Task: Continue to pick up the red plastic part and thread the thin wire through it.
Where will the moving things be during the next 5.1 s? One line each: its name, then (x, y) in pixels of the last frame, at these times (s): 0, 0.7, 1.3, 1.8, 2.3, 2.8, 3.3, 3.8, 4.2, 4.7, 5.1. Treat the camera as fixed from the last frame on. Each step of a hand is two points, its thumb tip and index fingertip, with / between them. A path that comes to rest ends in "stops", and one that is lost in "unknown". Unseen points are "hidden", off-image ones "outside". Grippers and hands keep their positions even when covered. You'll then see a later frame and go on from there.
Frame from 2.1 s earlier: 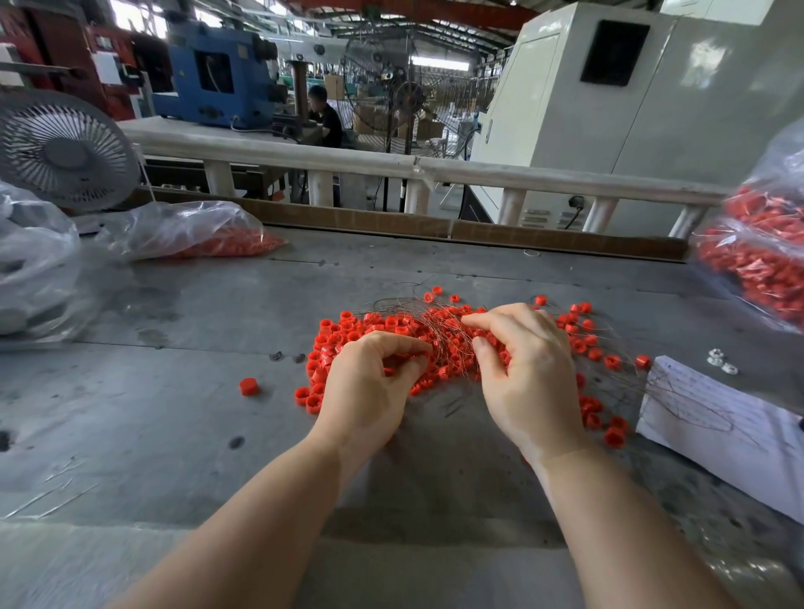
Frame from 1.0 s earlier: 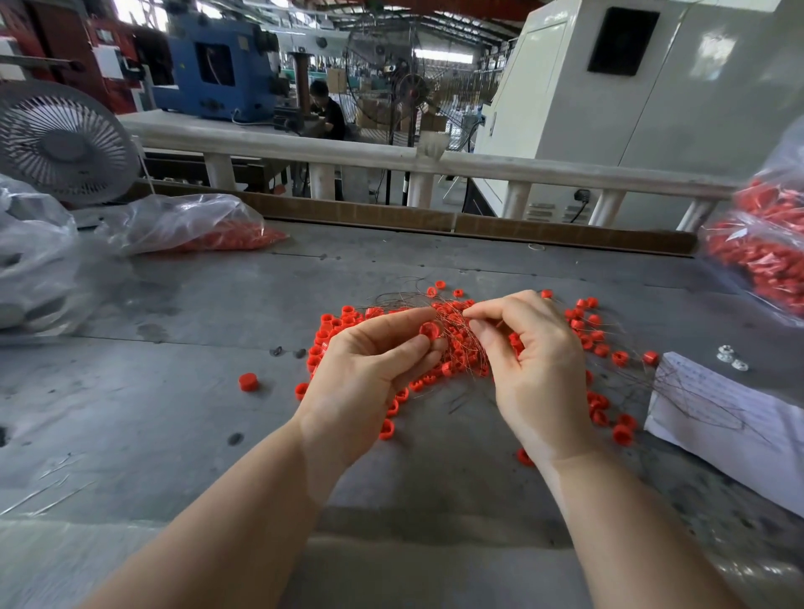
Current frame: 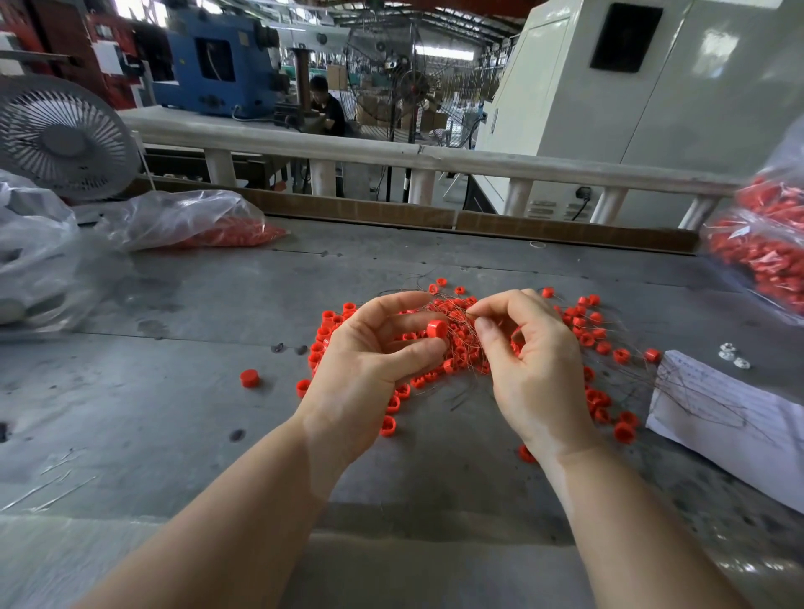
thin wire: (466, 315) (466, 315) (465, 314) (461, 315) (456, 318) (457, 319) (454, 321) stops
left hand: (443, 349)/(436, 302) (438, 339)/(446, 314) (437, 336)/(453, 309) stops
right hand: (477, 315)/(467, 315) (477, 317)/(467, 315) (477, 315)/(465, 313) (473, 316)/(460, 314) (468, 316)/(456, 313) (469, 316)/(458, 317) (463, 320)/(452, 319) stops

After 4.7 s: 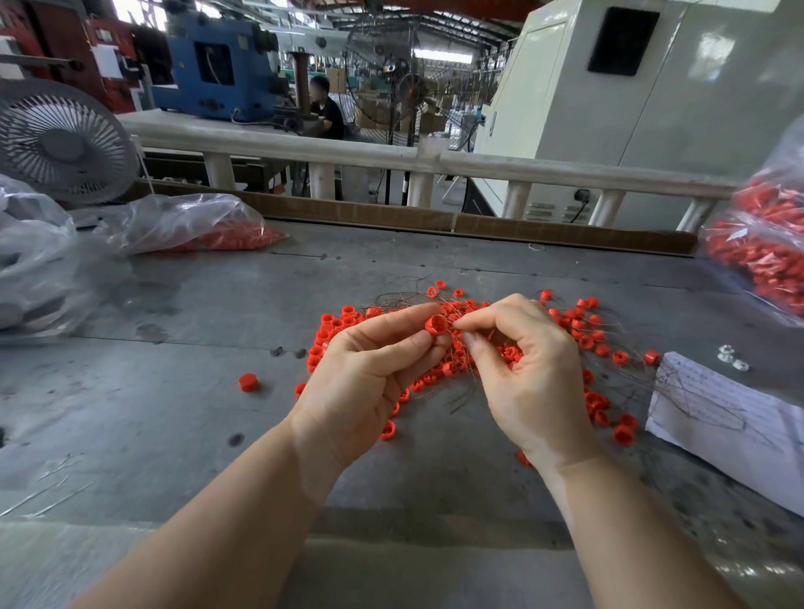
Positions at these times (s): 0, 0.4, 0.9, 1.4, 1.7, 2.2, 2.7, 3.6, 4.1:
left hand: (431, 344)/(447, 310) (430, 343)/(446, 311) (431, 344)/(447, 313) (428, 342)/(447, 311) (425, 329)/(445, 310) (425, 332)/(447, 309) (426, 336)/(443, 307) (432, 347)/(448, 311) (422, 339)/(436, 309)
right hand: (466, 326)/(454, 327) (465, 327)/(454, 329) (466, 330)/(453, 333) (466, 329)/(456, 332) (468, 328)/(455, 331) (469, 327)/(456, 327) (461, 327)/(452, 328) (444, 353)/(448, 332) (452, 342)/(464, 335)

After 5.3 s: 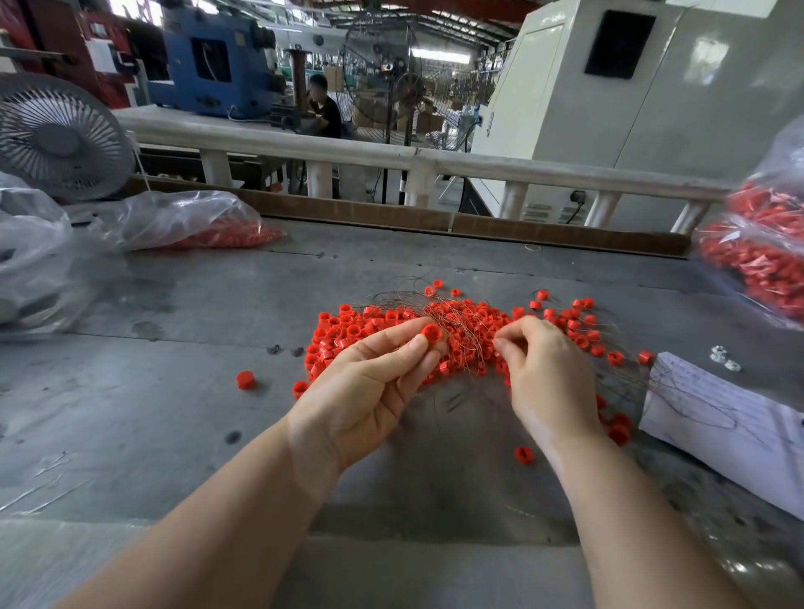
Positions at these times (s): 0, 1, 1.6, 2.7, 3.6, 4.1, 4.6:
thin wire: (461, 343) (447, 345) (446, 344) (450, 347) (442, 351) (442, 360) (434, 386)
small red plastic insert: hidden (456, 327) hidden hidden (440, 327) (436, 331) (432, 337)
right hand: (500, 333)/(495, 335) (443, 329)/(446, 317) (441, 334)/(433, 326) (428, 343)/(423, 338) (446, 325)/(440, 317) (439, 333)/(446, 303) (438, 338)/(444, 314)

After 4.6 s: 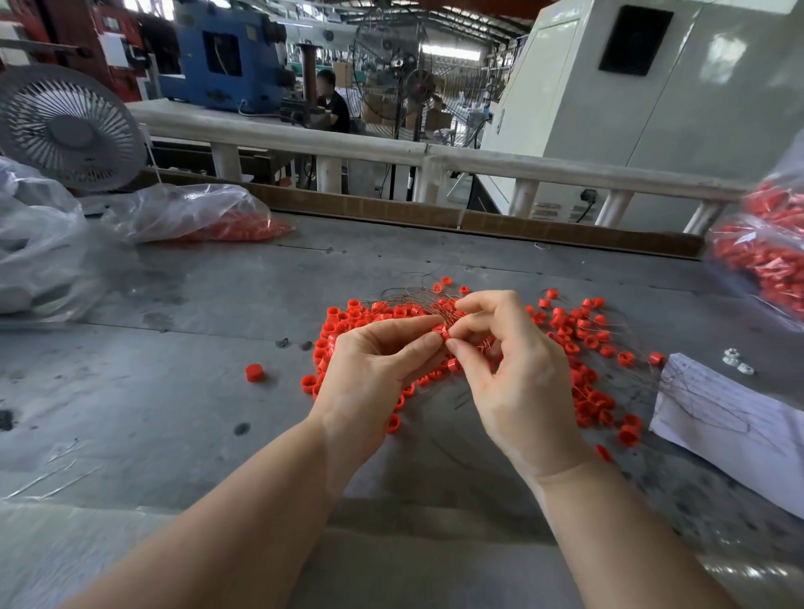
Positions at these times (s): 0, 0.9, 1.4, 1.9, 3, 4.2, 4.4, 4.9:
red plastic cap: (441, 333) (437, 310) (442, 316) (443, 318) stops
thin wire: (447, 383) (447, 349) (451, 354) (445, 379) (445, 389) (438, 397) (438, 400) (432, 404)
small red plastic insert: (446, 334) (441, 310) (446, 316) (447, 318) stops
left hand: (440, 338)/(446, 318) (434, 316)/(442, 299) (437, 323)/(447, 302) (441, 326)/(453, 306) (449, 326)/(458, 306) stops
right hand: (452, 335)/(458, 311) (441, 314)/(437, 302) (444, 323)/(444, 304) (448, 324)/(445, 320) (458, 318)/(455, 319) (459, 320)/(456, 321) stops

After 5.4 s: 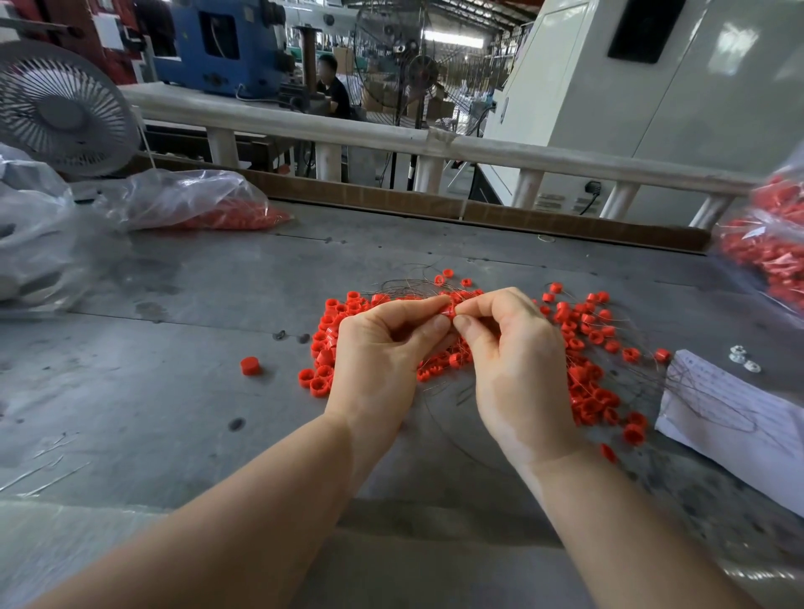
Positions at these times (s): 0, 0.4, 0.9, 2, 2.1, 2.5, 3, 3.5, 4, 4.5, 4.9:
thin wire: (426, 402) (432, 391) (434, 416) (427, 405) (434, 403) (433, 406) (425, 435) (433, 415) (443, 425) (449, 420) (447, 414)
left hand: (451, 320)/(459, 297) (447, 318)/(457, 296) (453, 317)/(458, 296) (449, 322)/(455, 301) (448, 320)/(455, 299) (456, 324)/(461, 302) (465, 327)/(474, 307) (453, 322)/(459, 303) (452, 317)/(471, 301) (457, 321)/(470, 302) (452, 323)/(463, 300)
right hand: (457, 312)/(454, 314) (458, 310)/(452, 308) (462, 307)/(458, 309) (461, 316)/(450, 318) (460, 318)/(451, 315) (464, 315)/(458, 315) (468, 317)/(466, 321) (468, 324)/(454, 317) (470, 315)/(463, 312) stops

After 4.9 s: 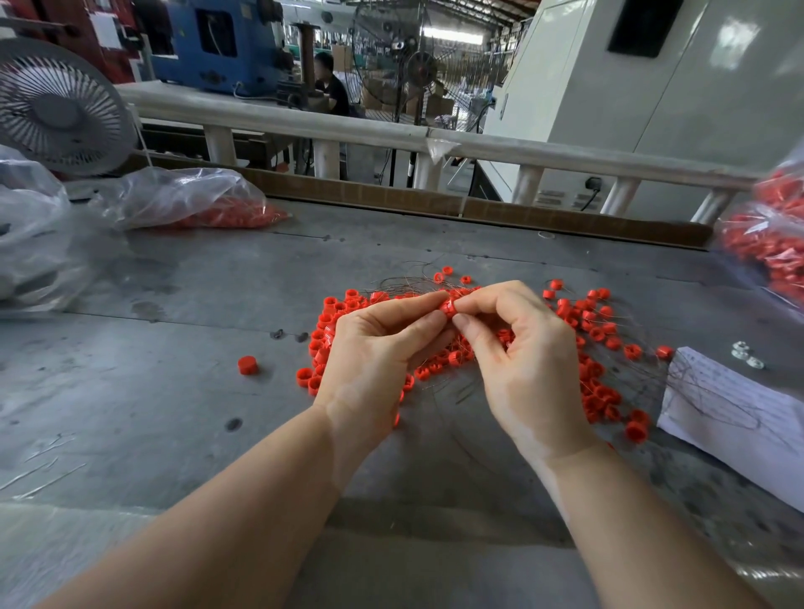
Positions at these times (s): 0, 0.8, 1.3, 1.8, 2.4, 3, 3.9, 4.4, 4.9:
red plastic cap: (448, 306) (449, 307) (451, 308) (452, 307) (452, 309) (452, 310) (463, 321) (455, 318) (447, 314)
thin wire: (440, 408) (446, 399) (439, 399) (434, 402) (435, 400) (432, 394) (437, 396) (454, 381) (455, 373)
small red plastic insert: (452, 306) (453, 307) (455, 308) (456, 307) (454, 309) (456, 311) (465, 321) hidden hidden
left hand: (445, 318)/(455, 295) (449, 320)/(460, 298) (454, 322)/(458, 298) (454, 318)/(457, 300) (452, 320)/(456, 303) (451, 322)/(458, 303) (445, 328)/(471, 317) (457, 316)/(461, 311) (445, 314)/(462, 302)
right hand: (459, 311)/(455, 309) (458, 311)/(453, 311) (462, 310)/(460, 315) (463, 308)/(458, 313) (466, 311)/(457, 315) (456, 318)/(454, 310) (468, 326)/(474, 327) (457, 316)/(456, 320) (457, 313)/(455, 305)

